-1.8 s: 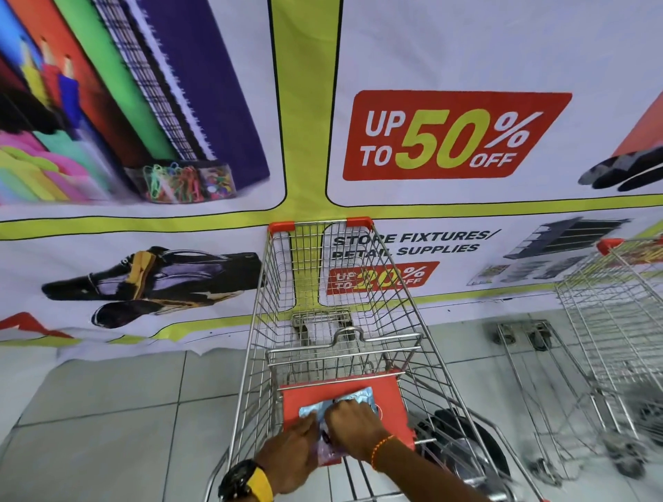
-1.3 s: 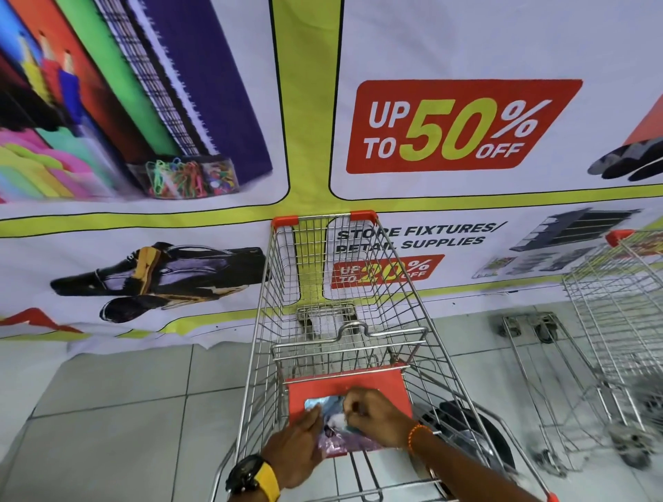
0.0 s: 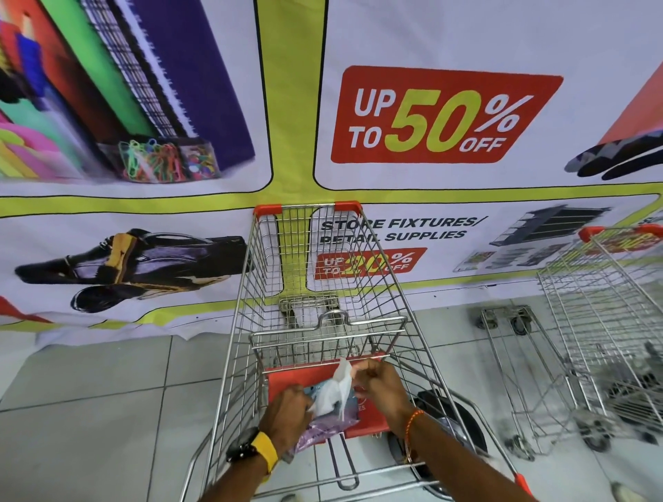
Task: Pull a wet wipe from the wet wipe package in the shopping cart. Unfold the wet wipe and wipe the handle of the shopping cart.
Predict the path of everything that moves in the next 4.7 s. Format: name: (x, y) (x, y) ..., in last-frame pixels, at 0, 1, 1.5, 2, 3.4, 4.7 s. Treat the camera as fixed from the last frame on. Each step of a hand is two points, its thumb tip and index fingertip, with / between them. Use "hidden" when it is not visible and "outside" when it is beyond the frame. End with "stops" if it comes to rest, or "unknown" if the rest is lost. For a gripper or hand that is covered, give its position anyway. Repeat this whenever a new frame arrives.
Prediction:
white wet wipe: (335, 388) (381, 380) (385, 392) hidden (367, 401) (347, 494)
blue and pink wet wipe package: (328, 414) (339, 398) (338, 406) (324, 405) (333, 390) outside
left hand: (312, 407)/(312, 408) (334, 401)/(323, 403) (320, 405)/(328, 402) (306, 394)/(319, 394) (325, 403)/(328, 389) (321, 492)/(333, 489)
right hand: (354, 380)/(349, 380) (393, 369)/(394, 375) (395, 383)/(382, 385) (349, 405)/(332, 393) (372, 383)/(364, 380) outside/(347, 495)

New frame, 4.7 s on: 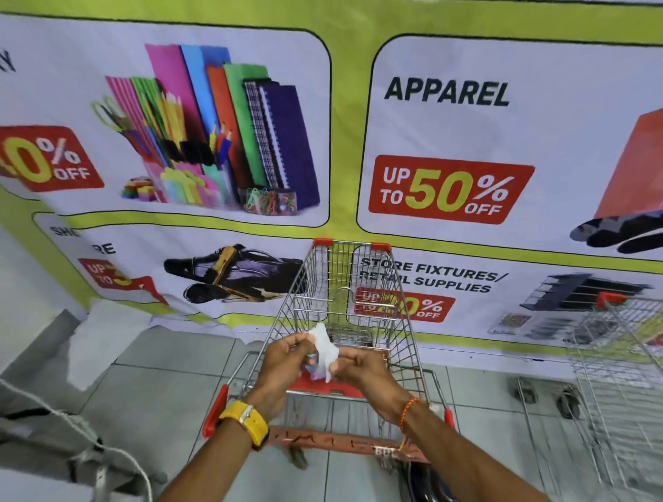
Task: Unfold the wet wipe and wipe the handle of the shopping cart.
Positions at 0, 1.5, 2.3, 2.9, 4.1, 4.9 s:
white wet wipe: (323, 350) (331, 367) (304, 436) (289, 440) (358, 438) (256, 433)
left hand: (311, 345)/(317, 344) (306, 360)/(300, 360) (256, 441)/(252, 440) (262, 446)/(260, 444) (227, 384)/(238, 362) (233, 377)/(243, 365)
right hand: (329, 369)/(324, 356) (348, 364)/(348, 359) (358, 437)/(348, 443) (324, 427)/(312, 420) (352, 459)/(354, 426) (237, 464)/(238, 430)

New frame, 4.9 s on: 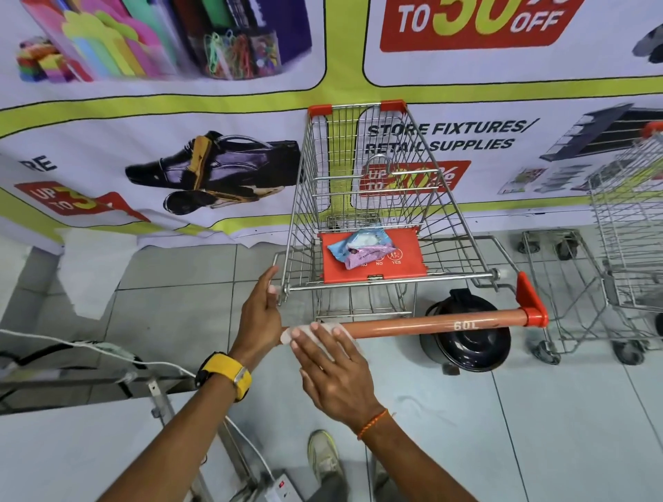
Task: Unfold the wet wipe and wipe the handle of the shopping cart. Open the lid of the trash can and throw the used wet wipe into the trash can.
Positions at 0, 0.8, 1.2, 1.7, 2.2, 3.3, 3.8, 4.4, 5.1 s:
white wet wipe: (316, 331) (363, 325) (517, 311) (364, 325) (358, 329) hidden (574, 295) (640, 290) outside
left hand: (274, 281)/(279, 266) (275, 284)/(279, 266) (289, 289)/(278, 269) (284, 285)/(276, 265) (283, 285)/(276, 267) (287, 286)/(279, 267) (505, 334)/(515, 328) (638, 292)/(641, 295) (615, 263)/(614, 270)
right hand: (304, 363)/(296, 332) (336, 343)/(331, 314) (488, 328)/(485, 306) (344, 347)/(338, 315) (324, 351)/(320, 319) (478, 330)/(455, 304) (598, 267)/(598, 281) (655, 307)/(649, 267) outside

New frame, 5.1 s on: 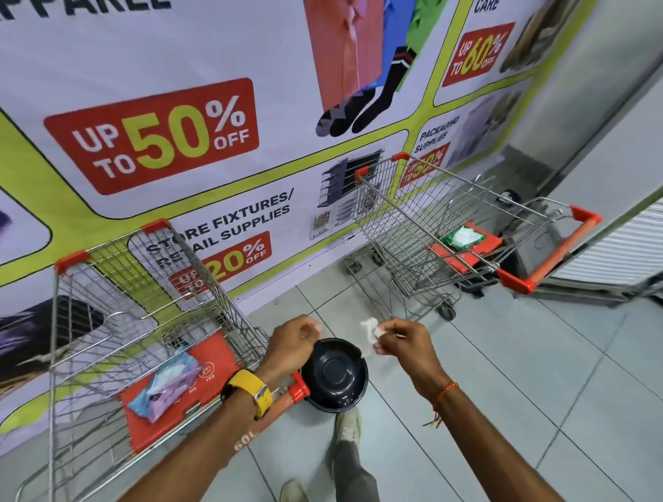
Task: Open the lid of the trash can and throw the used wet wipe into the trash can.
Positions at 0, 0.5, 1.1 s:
white wet wipe: (372, 330) (380, 340) (345, 345)
left hand: (318, 328)/(320, 334) (288, 337)/(279, 321) (286, 341)/(280, 322)
right hand: (381, 338)/(377, 335) (384, 351)/(384, 346) (368, 358)/(359, 350)

